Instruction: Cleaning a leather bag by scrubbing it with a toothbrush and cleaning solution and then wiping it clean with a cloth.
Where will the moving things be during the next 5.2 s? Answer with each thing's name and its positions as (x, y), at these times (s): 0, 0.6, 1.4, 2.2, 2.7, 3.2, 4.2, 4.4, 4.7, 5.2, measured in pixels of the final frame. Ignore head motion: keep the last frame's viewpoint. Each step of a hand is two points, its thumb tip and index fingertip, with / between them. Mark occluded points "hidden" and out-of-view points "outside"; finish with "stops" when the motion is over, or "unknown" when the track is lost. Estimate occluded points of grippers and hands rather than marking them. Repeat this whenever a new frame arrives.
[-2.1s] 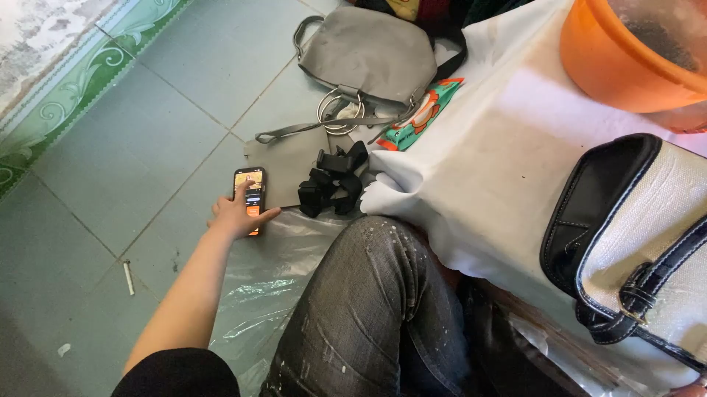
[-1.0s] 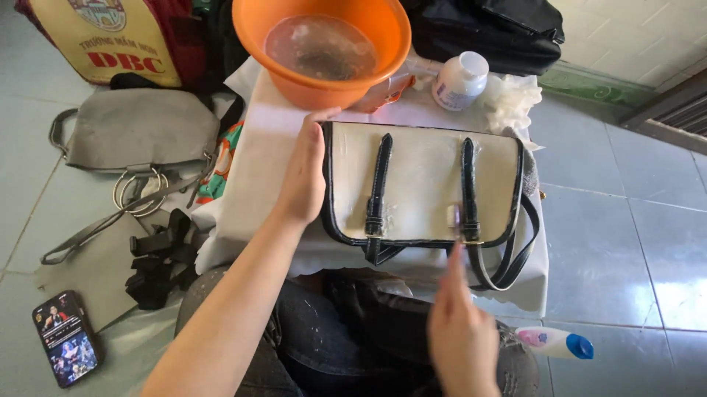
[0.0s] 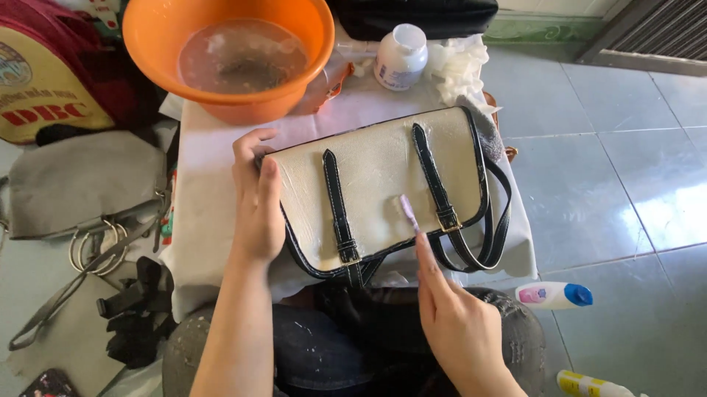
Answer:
purple and white toothbrush: (418, 229) (414, 266) (418, 250) (423, 247) (420, 244) (423, 238) (433, 236) (411, 254) (425, 232) (418, 230)
left hand: (274, 163)/(276, 134) (282, 169)/(271, 136) (294, 177)/(272, 138) (288, 176)/(266, 137) (285, 175)/(262, 138) (284, 177)/(262, 139) (289, 182)/(264, 142) stops
right hand: (414, 291)/(413, 247) (404, 301)/(398, 317) (401, 287)/(399, 309) (411, 279)/(405, 318) (411, 271)/(407, 307) (415, 265)/(406, 304) (426, 261)/(418, 298) (422, 265)/(421, 301) (419, 255)/(417, 294) (417, 250)/(416, 291)

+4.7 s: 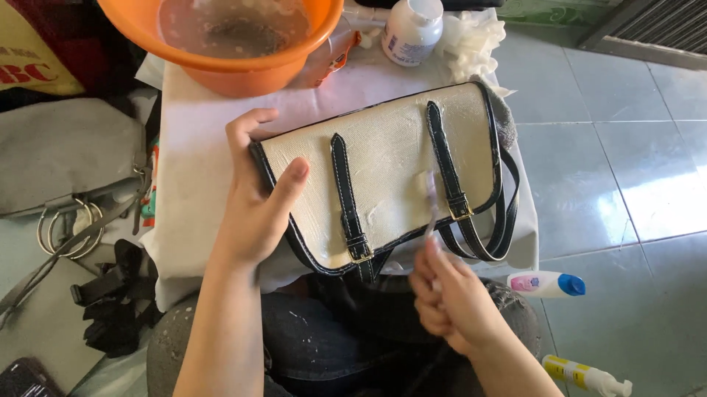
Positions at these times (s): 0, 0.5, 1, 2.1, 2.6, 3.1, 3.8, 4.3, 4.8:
purple and white toothbrush: (432, 223) (426, 220) (444, 224) (426, 234) (416, 223) (445, 243) (410, 202) (421, 226) (417, 269)
left hand: (303, 162)/(275, 113) (304, 163)/(272, 111) (304, 160)/(270, 110) (298, 162)/(265, 112) (296, 161)/(264, 111) (295, 158)/(265, 110) (281, 152)/(269, 108) (275, 143)/(264, 102) (272, 136)/(264, 100)
right hand: (424, 246)/(419, 286) (424, 241)/(420, 284) (434, 250)/(431, 288) (417, 258)/(413, 306) (414, 256)/(400, 277) (486, 254)/(481, 247) (440, 194)/(433, 191) (451, 242)/(463, 241) (445, 294)/(444, 284)

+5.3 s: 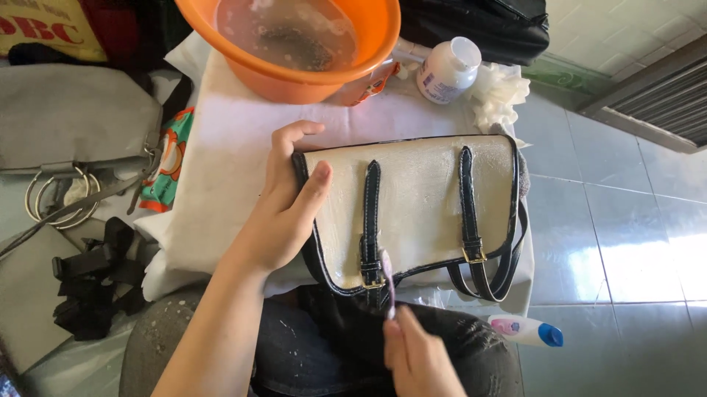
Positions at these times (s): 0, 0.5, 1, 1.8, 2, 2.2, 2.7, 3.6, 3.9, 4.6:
purple and white toothbrush: (391, 298) (436, 280) (434, 276) (411, 286) (384, 297) (406, 288) (426, 264) (408, 289) (406, 287) (380, 290)
left hand: (325, 166)/(319, 126) (327, 164)/(315, 122) (322, 166)/(312, 123) (314, 167)/(311, 128) (318, 167)/(312, 128) (316, 169)/(312, 128) (315, 168)/(312, 128) (319, 173)/(313, 131) (330, 185)/(312, 132) (327, 185)/(315, 136)
right hand: (408, 318)/(398, 330) (410, 320)/(402, 328) (423, 300)/(412, 323) (413, 297)/(401, 335) (401, 305)/(383, 339) (400, 299)/(386, 345) (414, 289)/(390, 318) (410, 302)/(396, 341) (409, 299)/(403, 337) (400, 297)/(390, 341)

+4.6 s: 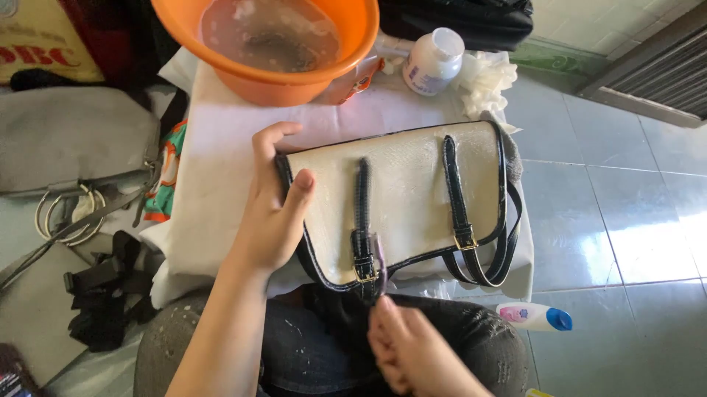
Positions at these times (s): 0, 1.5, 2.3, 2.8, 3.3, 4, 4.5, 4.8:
cream leather bag with black trim: (398, 204) (396, 204) (389, 204) (390, 205) (390, 208) (467, 248) (486, 268) (479, 281)
purple and white toothbrush: (382, 279) (386, 307) (392, 281) (425, 277) (421, 279) (473, 358) (517, 391) (488, 393)
left hand: (309, 172)/(298, 130) (310, 176)/(298, 135) (305, 178)/(293, 136) (309, 179)/(295, 136) (307, 180)/(293, 136) (432, 327)/(369, 235) (443, 364)/(409, 300) outside/(435, 321)
right hand: (403, 285)/(396, 328) (403, 306)/(395, 345) (413, 289)/(404, 326) (426, 289)/(424, 330) (419, 292)/(415, 334) outside/(491, 382) outside outside

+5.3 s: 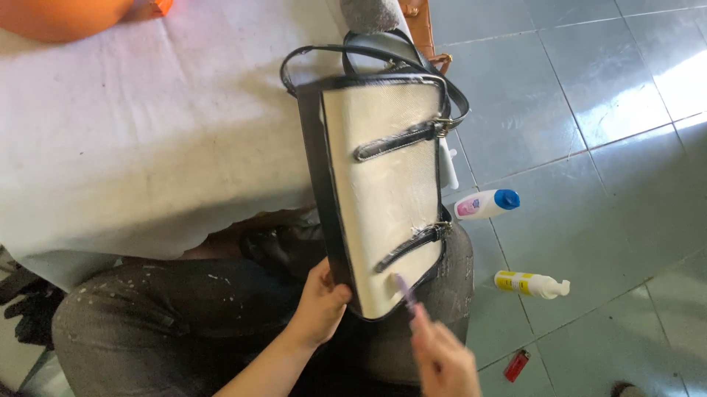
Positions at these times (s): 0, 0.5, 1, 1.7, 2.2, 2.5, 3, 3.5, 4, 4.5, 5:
cream leather bag with black trim: (376, 193) (374, 195) (377, 198) (380, 193) (382, 198) (389, 199) (391, 201) (395, 196) (396, 197) (404, 204) (389, 200)
purple and white toothbrush: (412, 307) (403, 319) (396, 327) (400, 313) (487, 275) (386, 305) (487, 246) (469, 212) (452, 220) (509, 263) (470, 246)
right hand: (423, 335)/(422, 301) (420, 337)/(419, 304) (415, 350)/(412, 325) (409, 355)/(411, 314) (467, 321)/(473, 281) (399, 332)/(392, 299) (511, 263)/(499, 245) (487, 201)/(486, 199) (464, 214)/(463, 210) (509, 268)/(487, 265) (473, 274)/(454, 261)

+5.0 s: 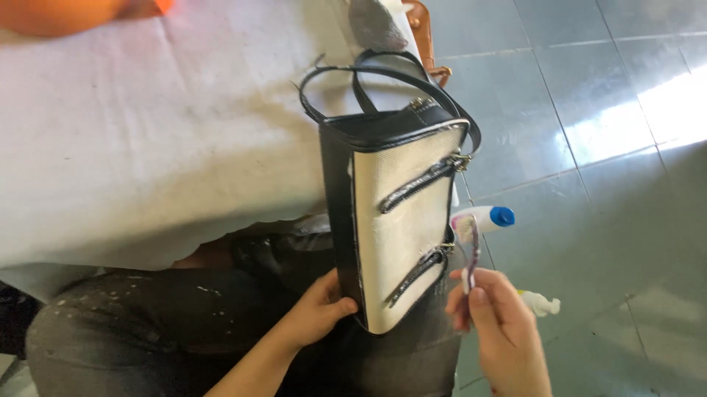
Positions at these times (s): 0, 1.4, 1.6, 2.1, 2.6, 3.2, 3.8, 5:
purple and white toothbrush: (473, 265) (437, 222) (434, 237) (441, 201) (439, 212) (407, 263) (410, 278) (419, 183)
right hand: (476, 293)/(457, 279) (449, 218)/(447, 204) (452, 226)/(447, 214) (460, 200)/(452, 194) (456, 213)/(447, 201) (463, 263)/(438, 262) (485, 277)/(458, 257) (468, 250)/(451, 227)

